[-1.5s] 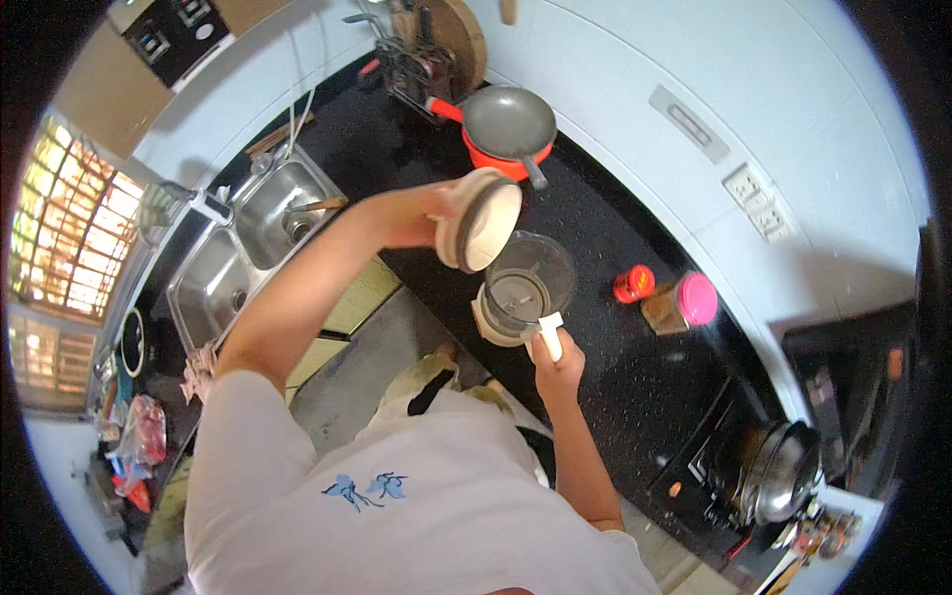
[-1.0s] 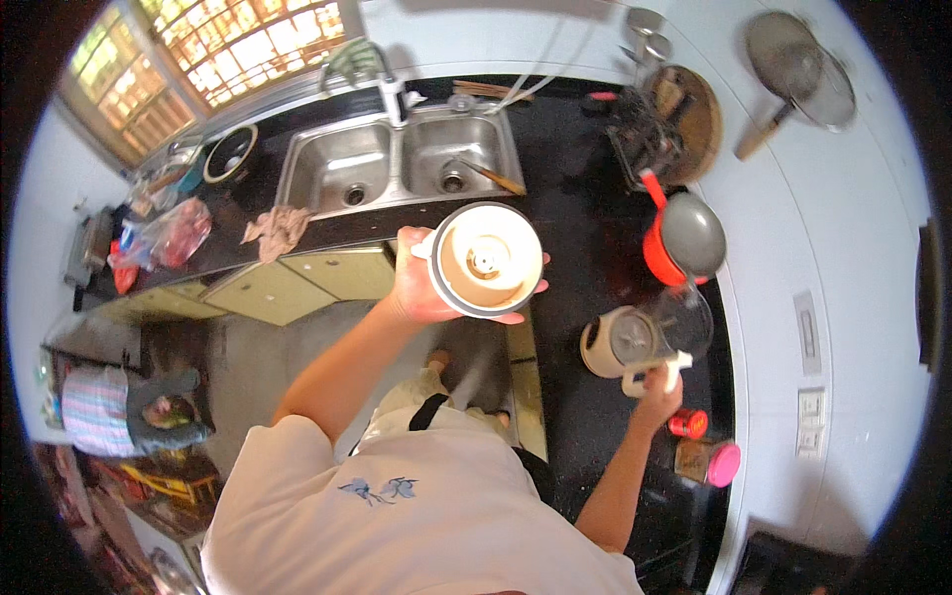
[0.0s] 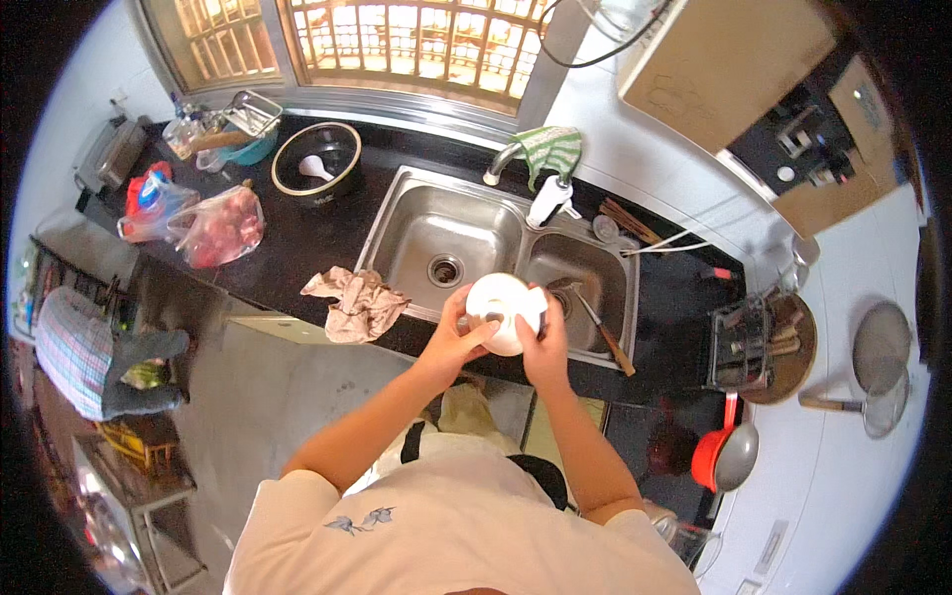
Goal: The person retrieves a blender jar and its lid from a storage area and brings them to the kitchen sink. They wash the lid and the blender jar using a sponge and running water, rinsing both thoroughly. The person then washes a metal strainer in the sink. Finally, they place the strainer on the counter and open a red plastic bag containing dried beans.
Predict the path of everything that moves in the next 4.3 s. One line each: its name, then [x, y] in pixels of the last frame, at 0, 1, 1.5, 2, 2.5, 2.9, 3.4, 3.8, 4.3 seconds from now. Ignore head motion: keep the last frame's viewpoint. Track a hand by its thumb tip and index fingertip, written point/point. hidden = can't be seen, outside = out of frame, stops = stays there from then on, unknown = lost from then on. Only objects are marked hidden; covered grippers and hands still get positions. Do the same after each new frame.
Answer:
cream round blender lid: [501, 312] [483, 230] [490, 228] [483, 231] [487, 229] [480, 220] [486, 221] [477, 211] [476, 213]
white faucet lever: [570, 210] [574, 234] [565, 238] [563, 235] [566, 236] hidden hidden hidden hidden
left hand: [496, 320]/[478, 291] [459, 212]/[470, 218] [465, 209]/[478, 216] [458, 215]/[467, 221] [461, 214]/[473, 221] [481, 216]/[477, 218] [491, 224]/[476, 209] [473, 200]/[468, 206] [470, 203]/[465, 203]
right hand: [519, 318]/[533, 291] [578, 228]/[577, 230] [572, 232]/[575, 236] [575, 228]/[570, 237] [572, 229]/[570, 235] [487, 231]/[495, 227] [472, 226]/[482, 229] [474, 221]/[486, 218] [491, 210]/[481, 216]

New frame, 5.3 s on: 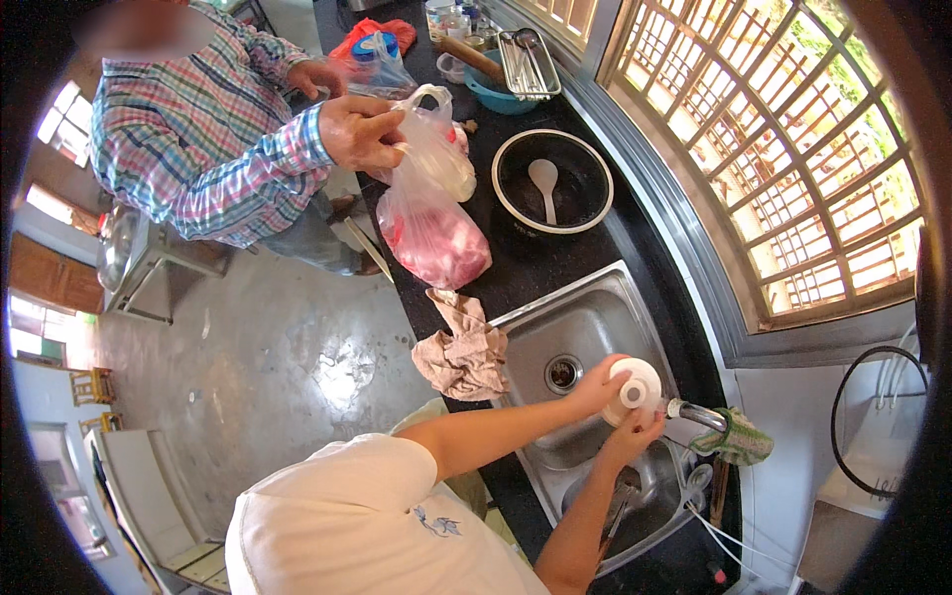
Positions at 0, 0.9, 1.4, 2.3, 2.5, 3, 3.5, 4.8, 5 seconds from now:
cream round blender lid: [632, 390] [615, 385] [619, 397] [641, 406] [640, 412] [625, 415] [620, 419] [623, 406] [618, 399]
left hand: [630, 378]/[628, 357] [618, 363]/[616, 354] [616, 377]/[621, 366] [632, 426]/[641, 412] [623, 417]/[646, 388] [624, 414]/[637, 378] [624, 397]/[630, 380] [632, 379]/[628, 384] [621, 384]/[618, 387]
right hand: [642, 410]/[662, 410] [632, 393]/[657, 383] [637, 396]/[644, 390] [670, 408]/[666, 381] [673, 411]/[662, 377] [666, 414]/[651, 374] [654, 418]/[639, 372] [634, 389]/[657, 376] [630, 384]/[653, 378]

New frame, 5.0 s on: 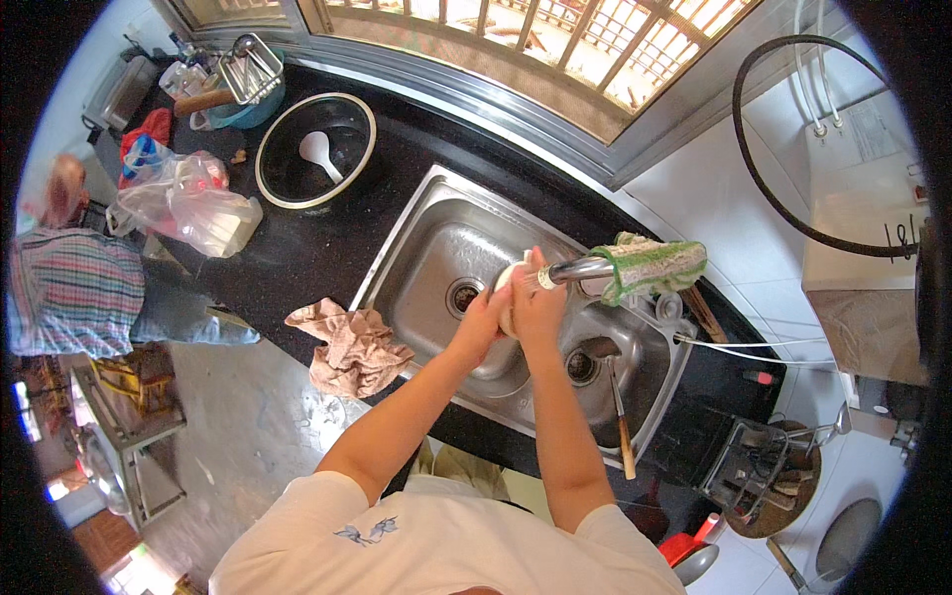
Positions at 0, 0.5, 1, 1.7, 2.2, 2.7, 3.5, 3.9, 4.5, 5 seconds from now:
cream round blender lid: [513, 296] [522, 298] [526, 282] [512, 285] [497, 294] [509, 310] [478, 332] [477, 341] [471, 335] [526, 384]
green and white striped dishcloth: [652, 265] [652, 265] [652, 265] [711, 330] [528, 284] [548, 311] [609, 331] [625, 322] [568, 343] [534, 371]
left hand: [503, 282]/[510, 283] [491, 270]/[513, 276] [523, 275]/[513, 263] [502, 271]/[497, 263] [504, 289]/[492, 278] [485, 278]/[488, 276] [479, 342]/[466, 320] [473, 352]/[460, 329] [467, 348]/[458, 325] [515, 403]/[518, 374]
right hand: [512, 275]/[536, 253] [523, 310]/[542, 291] [651, 289]/[640, 270] [705, 351]/[740, 327] [511, 302]/[527, 286] [560, 287]/[575, 279] [649, 304]/[627, 298] [648, 289]/[632, 296] [574, 345]/[585, 321] [553, 411]/[568, 394]

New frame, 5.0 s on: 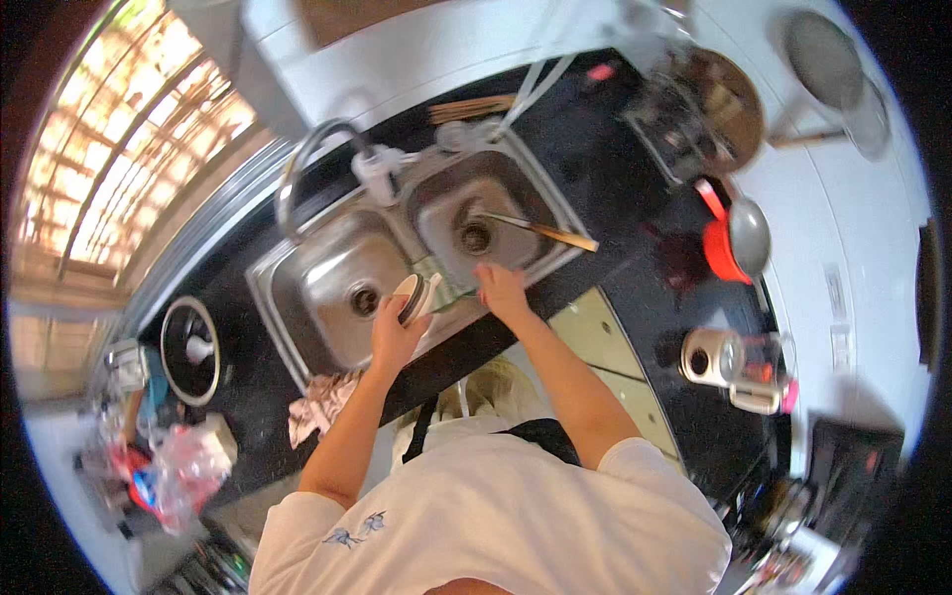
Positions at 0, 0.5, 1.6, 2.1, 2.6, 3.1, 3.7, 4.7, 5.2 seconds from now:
cream round blender lid: [414, 299] [622, 305] [680, 299] [680, 299] [680, 299] [680, 299] [680, 299] hidden hidden
glass blender jar with cream base and handle: [739, 364] [739, 364] [764, 353] [673, 325] [397, 327] [332, 370] [314, 368] [332, 296] [332, 296]
left hand: [430, 316]/[411, 300] [607, 330]/[613, 310] [730, 404]/[741, 371] [697, 369]/[686, 336] [460, 334]/[433, 319] [295, 349]/[318, 370] [278, 336]/[293, 367] [308, 292]/[330, 305] [308, 300]/[330, 317]
right hand: [479, 287]/[475, 266] [633, 342]/[647, 320] [748, 382]/[748, 375] [725, 366]/[687, 340] [477, 349]/[450, 336] [460, 187]/[454, 196] [374, 264]/[366, 252] [431, 195]/[421, 164] [427, 193]/[419, 166]

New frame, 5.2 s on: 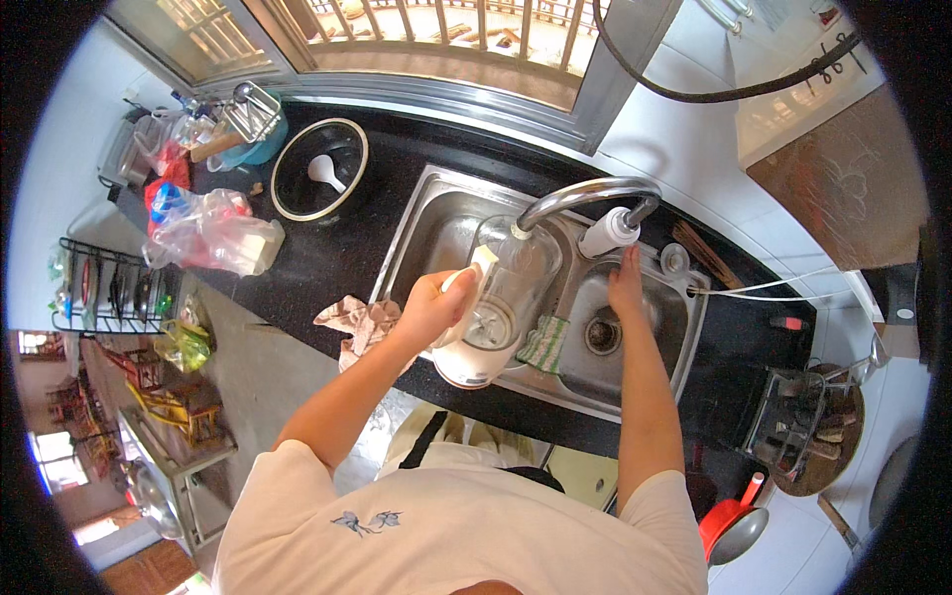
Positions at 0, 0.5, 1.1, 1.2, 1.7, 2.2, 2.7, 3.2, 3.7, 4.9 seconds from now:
glass blender jar with cream base and handle: [498, 299] [498, 300] [505, 300] [504, 299] [504, 300] [504, 300] [503, 300] [501, 300] [501, 300] [479, 307]
left hand: [471, 271]/[471, 300] [470, 272]/[473, 298] [473, 270]/[466, 298] [473, 271]/[465, 298] [474, 271]/[464, 299] [474, 271]/[460, 298] [471, 271]/[460, 300] [467, 266]/[451, 298] [467, 268]/[450, 301] [444, 273]/[436, 307]
right hand: [613, 269]/[629, 244] [613, 271]/[629, 245] [614, 270]/[628, 246] [614, 271]/[628, 245] [614, 270]/[628, 246] [614, 271]/[628, 246] [613, 270]/[627, 245] [646, 268]/[640, 259] [649, 275]/[635, 266] [556, 336]/[574, 327]

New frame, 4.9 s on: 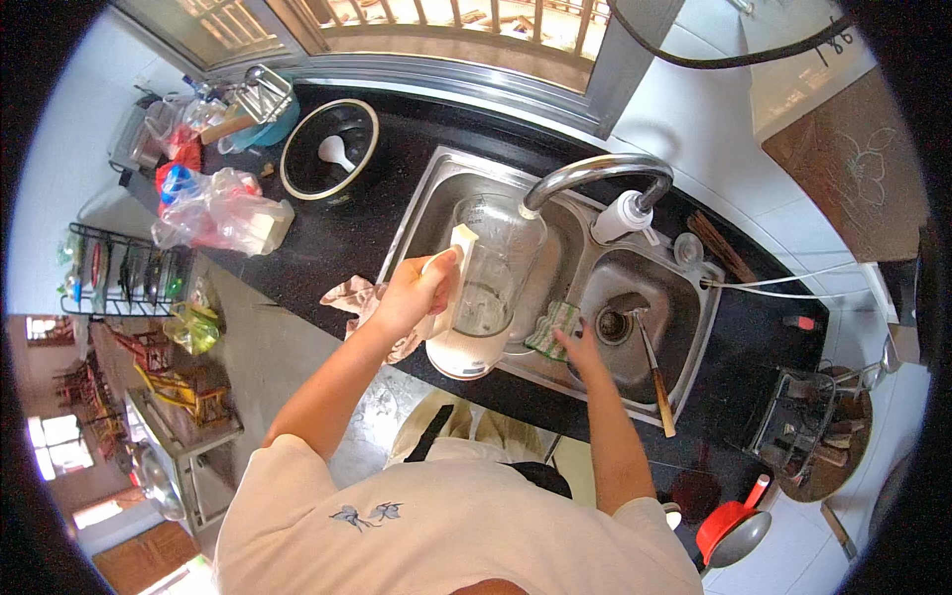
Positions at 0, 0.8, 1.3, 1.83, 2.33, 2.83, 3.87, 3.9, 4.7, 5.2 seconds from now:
glass blender jar with cream base and handle: [485, 287] [461, 321] [434, 315] [438, 313] [438, 314] [429, 314] [440, 293] [440, 294] [433, 309] [427, 311]
green and white striped dishcloth: [555, 329] [308, 295] [350, 314] [347, 301] [329, 297] [194, 264] [233, 240] [240, 239] [341, 297] [282, 283]
left hand: [450, 251]/[441, 286] [441, 337]/[440, 355] [446, 362]/[451, 361] [449, 376]/[445, 374] [448, 389]/[437, 388] [448, 375]/[439, 374] [438, 335]/[443, 342] [438, 335]/[442, 342] [442, 364]/[435, 366] [440, 375]/[427, 378]
right hand: [565, 323]/[585, 315] [495, 291]/[490, 268] [465, 343]/[454, 333] [499, 359]/[498, 340] [451, 347]/[451, 336] [455, 280]/[453, 265] [502, 268]/[505, 265] [509, 272]/[512, 269] [436, 332]/[433, 327] [474, 335]/[463, 330]

